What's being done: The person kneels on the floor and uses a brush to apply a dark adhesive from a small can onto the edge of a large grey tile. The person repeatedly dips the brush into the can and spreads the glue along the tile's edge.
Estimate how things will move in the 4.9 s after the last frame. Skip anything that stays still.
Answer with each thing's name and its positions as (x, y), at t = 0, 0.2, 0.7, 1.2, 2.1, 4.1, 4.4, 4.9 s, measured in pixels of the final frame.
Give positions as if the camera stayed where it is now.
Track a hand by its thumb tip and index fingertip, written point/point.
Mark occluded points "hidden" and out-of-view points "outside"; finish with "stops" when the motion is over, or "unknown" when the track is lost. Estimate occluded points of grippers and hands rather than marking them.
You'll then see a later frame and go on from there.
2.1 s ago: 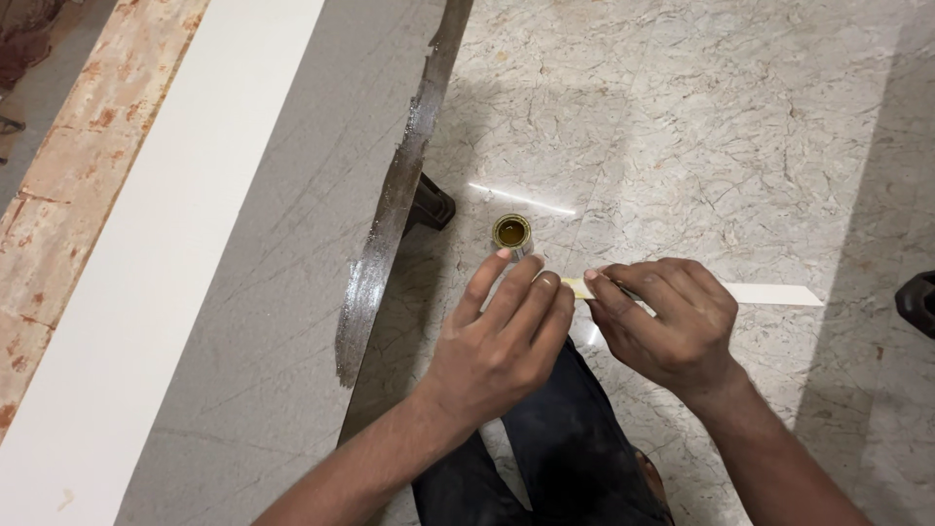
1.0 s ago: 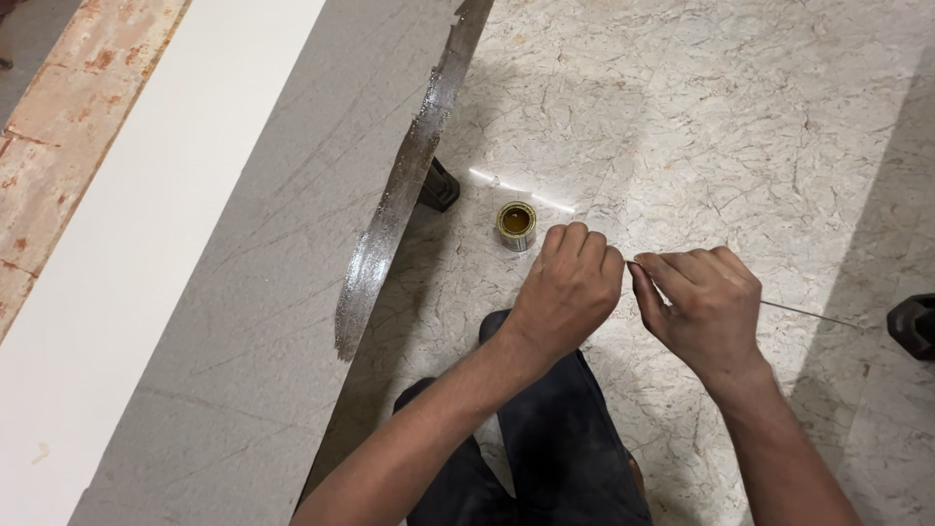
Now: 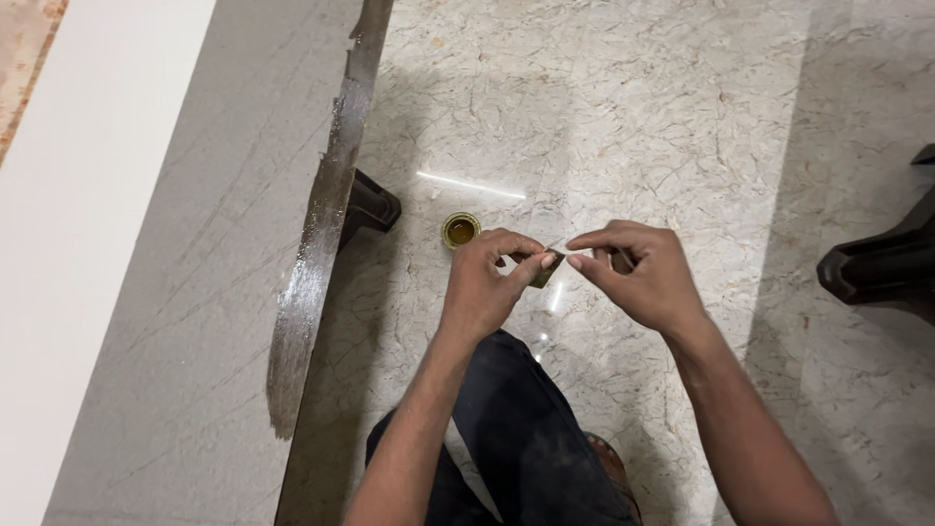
flat laminate strip glue spreader: (621, 260) (617, 261) (754, 345) outside (561, 253) (498, 207) (506, 211) (521, 217)
small glue-coated laminate fragment: (545, 269) (559, 262) (661, 353) outside hidden hidden hidden hidden
left hand: (553, 260)/(545, 256) (560, 271)/(549, 262) (464, 270)/(454, 245) (437, 316)/(439, 300) (569, 269)/(586, 268) unknown
right hand: (577, 264)/(575, 252) (566, 267)/(566, 260) (670, 339)/(671, 337) outside (570, 221)/(553, 213) (517, 208)/(515, 204) (493, 211)/(495, 209) (526, 219)/(540, 215)

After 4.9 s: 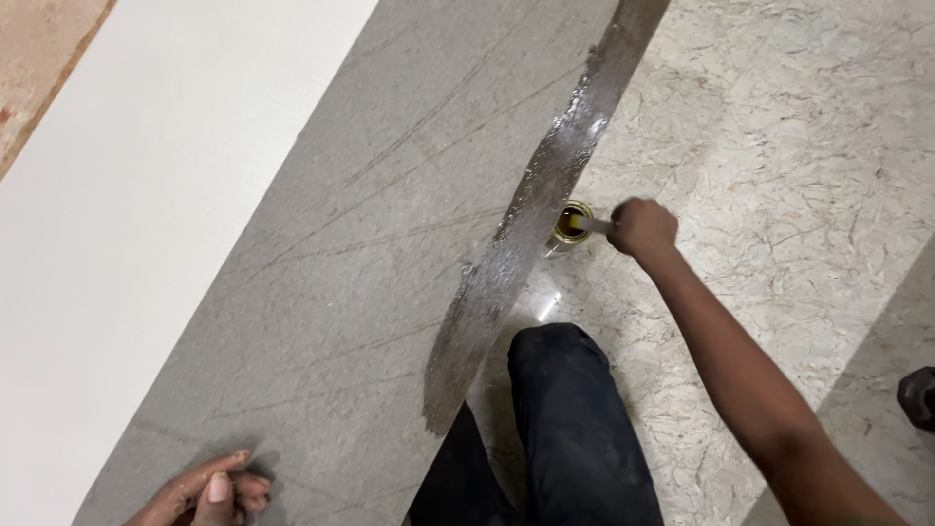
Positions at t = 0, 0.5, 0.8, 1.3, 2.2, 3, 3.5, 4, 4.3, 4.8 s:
flat laminate strip glue spreader: (599, 225) (593, 237) (595, 231) (599, 238) (601, 221) (496, 341) (517, 402) (484, 395) (537, 376) (498, 313)
left hand: (215, 465)/(231, 459) (192, 465)/(208, 456) (191, 458)/(208, 447) (196, 442)/(209, 431) (215, 395)/(236, 383) (175, 515)/(182, 479) (194, 508)/(204, 483) (205, 493)/(217, 467) (213, 481)/(228, 458) (210, 467)/(222, 448)
right hand: (604, 230)/(618, 230) (606, 252)/(607, 238) (608, 242)/(601, 235) (606, 236)/(582, 236) (607, 213)/(580, 212) (541, 373)/(496, 337) (530, 417)/(482, 374) (485, 397)/(509, 420) (550, 410)/(550, 391) (552, 349)/(493, 308)

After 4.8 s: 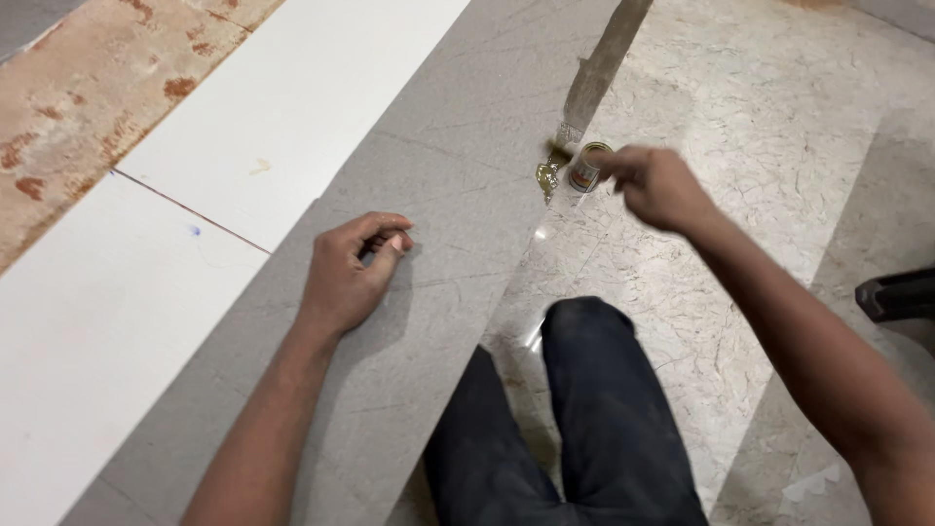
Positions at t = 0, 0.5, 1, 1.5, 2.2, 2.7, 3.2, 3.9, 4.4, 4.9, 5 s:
flat laminate strip glue spreader: (590, 159) (611, 144) (575, 194) (574, 161) (563, 173) (549, 220) (548, 238) (537, 264) (521, 314) (525, 314) (517, 311)
left hand: (398, 237)/(407, 224) (402, 245)/(413, 230) (410, 228)/(421, 217) (409, 221)/(424, 212) (379, 194)/(398, 191) (349, 254)/(364, 247) (334, 332)/(350, 318) (333, 330)/(350, 319) (333, 326)/(350, 316) stops
right hand: (630, 178)/(586, 157) (630, 145)/(594, 131) (608, 195)/(571, 185) (603, 169)/(575, 161) (582, 204)/(543, 192) (571, 242)/(532, 232) (587, 246)/(546, 235) (576, 290)/(529, 277) (581, 351)/(524, 327) (564, 333)/(511, 322) (565, 332)/(516, 313)

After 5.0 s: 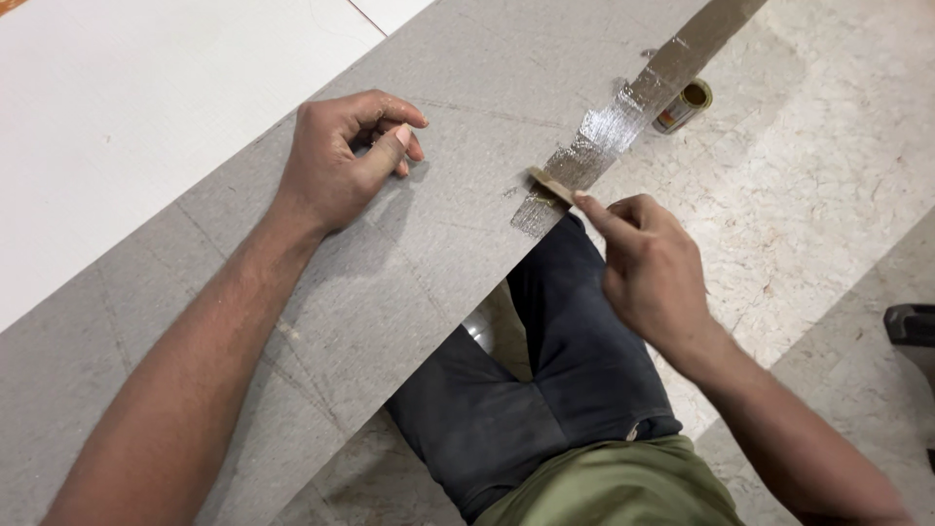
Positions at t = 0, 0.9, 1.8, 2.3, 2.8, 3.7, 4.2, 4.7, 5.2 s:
flat laminate strip glue spreader: (579, 202) (570, 234) (577, 214) (500, 266) (468, 291) (602, 152) (465, 293) (502, 260) (484, 294)
left hand: (398, 131)/(418, 129) (371, 92)/(397, 92) (368, 101)/(393, 100) (323, 74)/(355, 69) (312, 62)/(347, 55) (320, 71)/(355, 68) (249, 36)/(302, 67) (208, 19)/(276, 65) (248, 34)/(285, 28)
right hand: (617, 239)/(577, 203) (594, 268)/(565, 220) (577, 253)/(575, 231) (541, 281)/(511, 245) (513, 323)/(484, 287) (630, 183)/(609, 161) (518, 334)/(481, 286) (553, 300)/(515, 255) (555, 326)/(508, 279)

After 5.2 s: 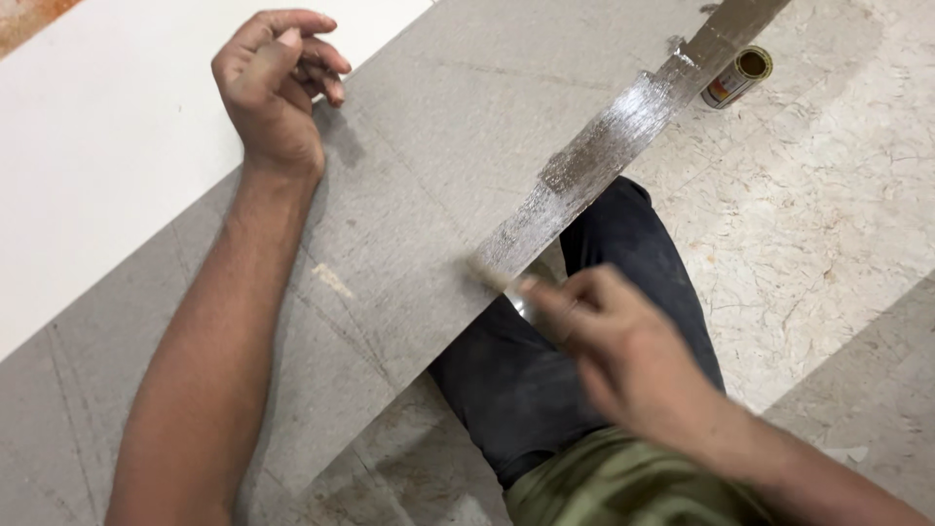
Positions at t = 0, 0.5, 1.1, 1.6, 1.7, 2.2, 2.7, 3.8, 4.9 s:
flat laminate strip glue spreader: (514, 291) (555, 224) (575, 310) (627, 383) (601, 298) (571, 244) (541, 302) (909, 262) (740, 96)
small open adhesive can: (736, 77) (736, 77) (736, 77) (736, 77) (736, 77) (736, 77) (736, 77) (736, 77) (740, 100)
left hand: (291, 37)/(326, 29) (362, 58)/(388, 61) (373, 66)/(398, 68) (378, 71)/(401, 74) (378, 70)/(402, 73) (377, 63)/(402, 67) (404, 56)/(418, 60) outside outside
right hand: (587, 326)/(540, 277) (587, 294)/(550, 235) (611, 356)/(578, 305) (614, 357)/(597, 346) (622, 336)/(602, 301) (593, 321)/(559, 251) (593, 335)/(562, 264) (902, 278)/(920, 245) (697, 128)/(755, 101)

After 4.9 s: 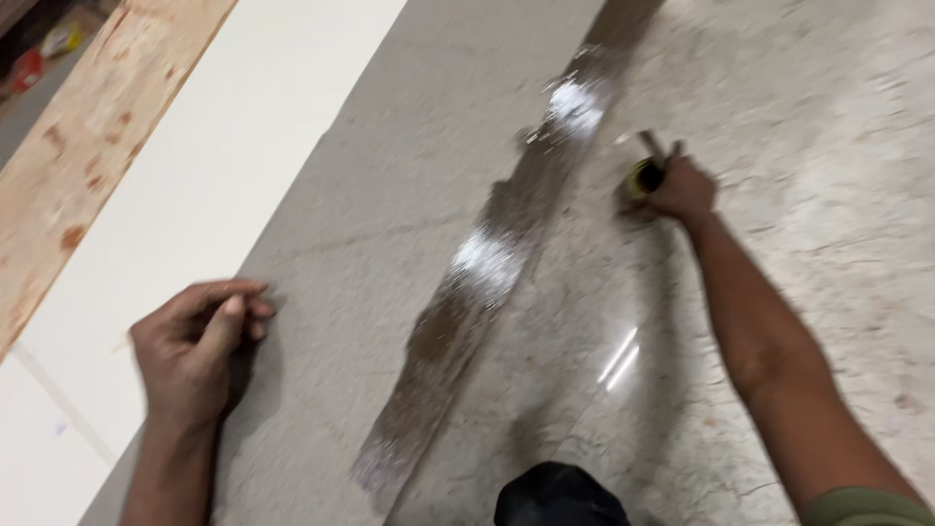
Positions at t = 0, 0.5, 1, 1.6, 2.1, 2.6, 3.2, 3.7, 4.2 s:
flat laminate strip glue spreader: (657, 152) (654, 277) (590, 368) (555, 370) (575, 389) (599, 396) (620, 418) (594, 394) hidden
small open adhesive can: (641, 183) (631, 328) (548, 453) (538, 438) (563, 457) (542, 469) stops
left hand: (247, 293)/(261, 282) (371, 225)/(378, 197) unknown
right hand: (627, 208)/(682, 145) (557, 299)/(559, 231) (481, 391)/(503, 349) (546, 414)/(573, 353) (567, 438)/(598, 378) (562, 448)/(626, 395) (625, 444)/(629, 438) (616, 398)/(617, 396) (600, 374)/(603, 372)

